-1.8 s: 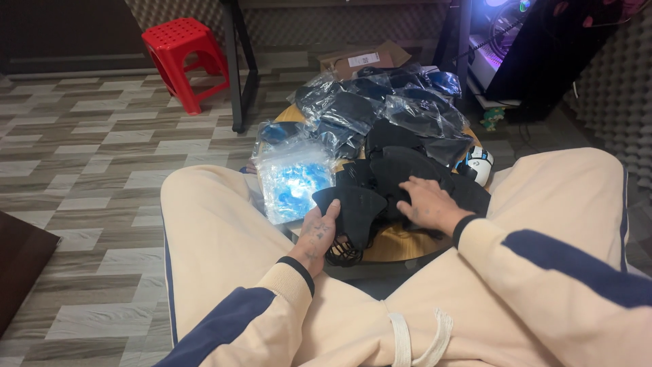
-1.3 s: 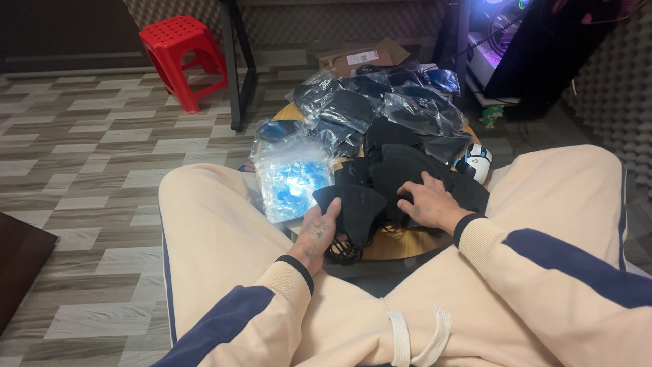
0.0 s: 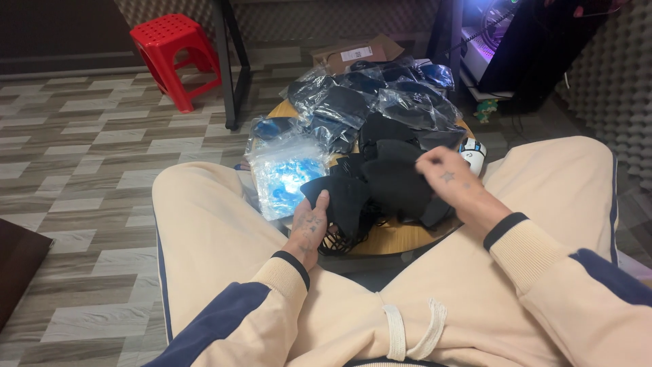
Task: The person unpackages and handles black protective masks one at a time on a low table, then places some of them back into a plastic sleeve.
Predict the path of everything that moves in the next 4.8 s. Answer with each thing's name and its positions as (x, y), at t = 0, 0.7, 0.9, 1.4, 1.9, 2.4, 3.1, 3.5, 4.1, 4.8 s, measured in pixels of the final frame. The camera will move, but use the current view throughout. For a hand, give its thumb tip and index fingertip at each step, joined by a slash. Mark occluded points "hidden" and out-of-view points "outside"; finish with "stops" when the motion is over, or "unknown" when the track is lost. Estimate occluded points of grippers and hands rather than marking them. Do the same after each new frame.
stack of black face masks: (340, 206) (352, 213) (356, 212) (360, 215) (360, 214) (351, 214) stops
black face mask: (397, 177) (363, 207) (363, 207) hidden hidden hidden hidden hidden hidden hidden
black face mask: hidden hidden hidden hidden hidden (399, 170) (399, 170) (395, 180) (403, 178) (357, 207)
left hand: (331, 187)/(320, 192) (352, 183)/(345, 192) (335, 164)/(339, 190) (333, 169)/(348, 178) (330, 166)/(358, 169) (335, 195)/(333, 205) (336, 192)/(328, 199) (335, 193)/(328, 200) (333, 191)/(322, 199) (346, 181)/(340, 190)
right hand: (418, 167)/(416, 163) (386, 193)/(388, 191) (386, 193)/(389, 189) (385, 191)/(379, 199) (378, 186)/(372, 199) (389, 190)/(389, 191) (398, 200)/(397, 193) (418, 178)/(417, 165) (431, 158)/(430, 156) (381, 193)/(382, 189)

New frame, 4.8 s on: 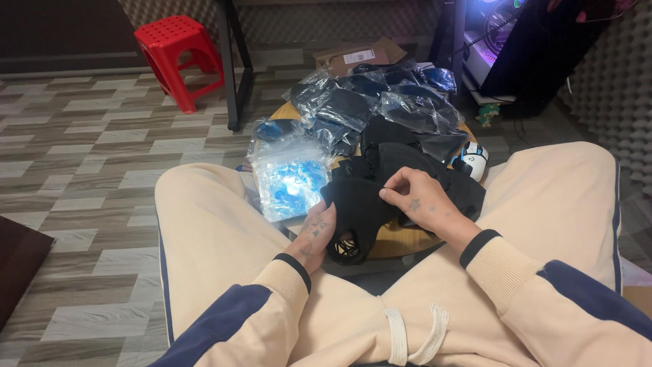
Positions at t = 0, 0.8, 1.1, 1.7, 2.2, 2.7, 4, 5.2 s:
stack of black face masks: (350, 215) (359, 217) (358, 212) (361, 218) (350, 212) (351, 212) (340, 206) (361, 216)
black face mask: hidden hidden hidden hidden (403, 171) (403, 171) (393, 201) (363, 213)
left hand: (349, 183)/(342, 192) (345, 176)/(345, 191) (318, 166)/(345, 163) (355, 182)/(357, 192) (335, 189)/(325, 198) (335, 191)/(323, 199) (324, 190)/(315, 198) (341, 176)/(346, 191)
right hand: (383, 196)/(385, 191) (381, 194)/(377, 200) (382, 190)/(375, 203) (376, 189)/(373, 198) (395, 197)/(400, 183) (395, 200)/(398, 190) (398, 181)/(392, 177) (379, 188)/(376, 195)

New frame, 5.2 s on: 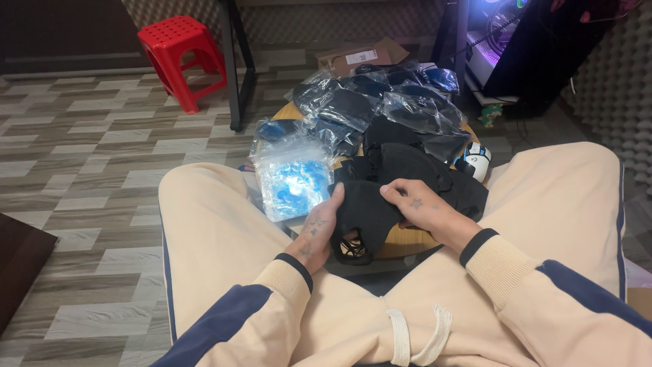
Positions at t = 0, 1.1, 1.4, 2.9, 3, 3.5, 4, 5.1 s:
stack of black face masks: (364, 216) (354, 215) (353, 214) (346, 212) (352, 215) (360, 217) (362, 216) (352, 214)
black face mask: hidden (407, 169) (407, 169) (367, 212) (363, 213) (365, 213) hidden hidden
left hand: (344, 176)/(349, 191) (333, 190)/(326, 199) (336, 189)/(327, 199) (335, 185)/(326, 194) (344, 176)/(335, 189) (346, 174)/(348, 191) (346, 177)/(344, 192) (337, 193)/(328, 202)
right hand: (382, 188)/(379, 195) (394, 196)/(397, 184) (393, 202)/(395, 193) (374, 191)/(369, 183) (372, 192)/(369, 184) (377, 191)/(379, 187) (382, 188)/(379, 200) (394, 193)/(394, 195)

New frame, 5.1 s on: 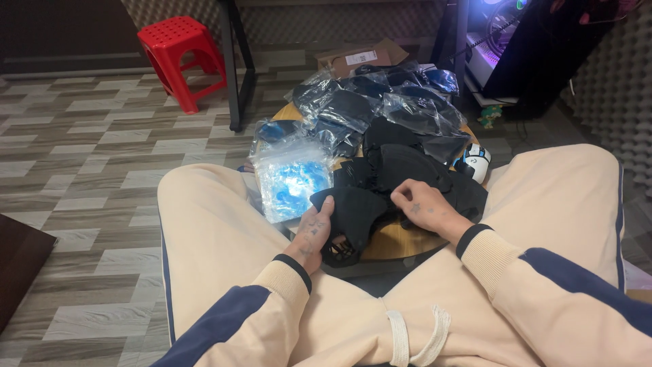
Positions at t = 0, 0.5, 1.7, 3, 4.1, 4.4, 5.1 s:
black face mask: (409, 169) (409, 169) (412, 169) (369, 221) hidden hidden hidden
left hand: (337, 195)/(328, 204) (332, 197)/(323, 206) (338, 192)/(325, 201) (358, 174)/(348, 198) (355, 194)/(352, 205) (335, 192)/(326, 204) (338, 192)/(328, 202)
right hand: (394, 194)/(394, 197) (402, 198)/(401, 191) (435, 157)/(435, 153) (390, 202)/(392, 194) (389, 199)/(389, 204) (397, 202)/(402, 195) (407, 188)/(410, 182)

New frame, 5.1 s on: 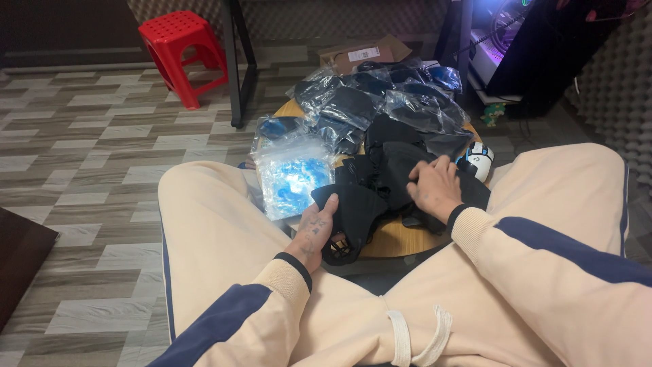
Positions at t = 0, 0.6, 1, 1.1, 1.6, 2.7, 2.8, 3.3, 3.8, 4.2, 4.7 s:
stack of black face masks: (352, 213) (341, 207) (357, 217) (359, 218) (365, 215) (370, 217) (369, 215) (376, 204) (392, 201) stops
black face mask: (407, 171) (384, 209) (366, 212) (367, 212) hidden hidden hidden hidden hidden hidden hidden
clear plastic sleeve: (293, 178) (293, 178) (293, 178) (293, 178) (293, 178) (293, 178) (293, 178) (293, 178) (293, 178) (302, 177) (311, 178)
left hand: (340, 189)/(330, 199) (330, 187)/(320, 196) (365, 186)/(355, 191) (366, 186)/(358, 191) (356, 174)/(353, 193) (372, 190)/(365, 191) (367, 189)/(363, 191) (366, 184)/(354, 181) (307, 180)/(290, 173) (292, 179)/(267, 173) (295, 183)/(282, 183)
right hand: (410, 185)/(413, 180) (398, 192)/(391, 184) (383, 190)/(383, 186) (384, 191)/(386, 187) (388, 188)/(388, 187) (391, 188)/(388, 195) (390, 190)/(391, 193) (385, 186)/(395, 187) (387, 183)/(413, 187) (386, 191)/(410, 190) (384, 191)/(413, 193)

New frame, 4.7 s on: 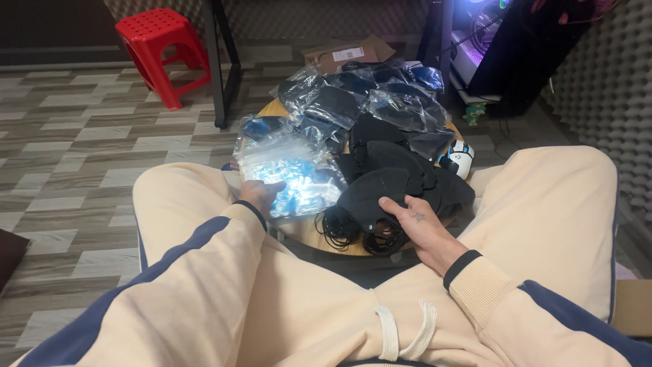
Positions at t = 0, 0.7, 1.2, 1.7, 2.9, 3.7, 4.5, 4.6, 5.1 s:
stack of black face masks: (374, 203) (373, 205) (374, 177) (378, 161) (359, 172) (346, 162) (378, 130) (402, 123) hidden
clear plastic sleeve: (293, 180) (301, 180) (294, 170) (321, 191) (356, 176) (342, 165) (374, 132) (394, 124) outside
left hand: (279, 186)/(266, 186) (290, 179)/(282, 185) (305, 152)/(300, 155) (339, 185)/(334, 180) (338, 147)/(318, 141) (325, 147)/(319, 155) (358, 172)/(348, 170) (334, 182)/(334, 179) (320, 184)/(318, 187)
right hand: (366, 193)/(395, 194) (375, 195)/(397, 197) (379, 177)/(383, 175) (383, 167)/(384, 159) (366, 176)/(373, 161) (369, 185)/(368, 192) (395, 146)/(405, 142) (440, 122)/(445, 112) (639, 79)/(644, 69)

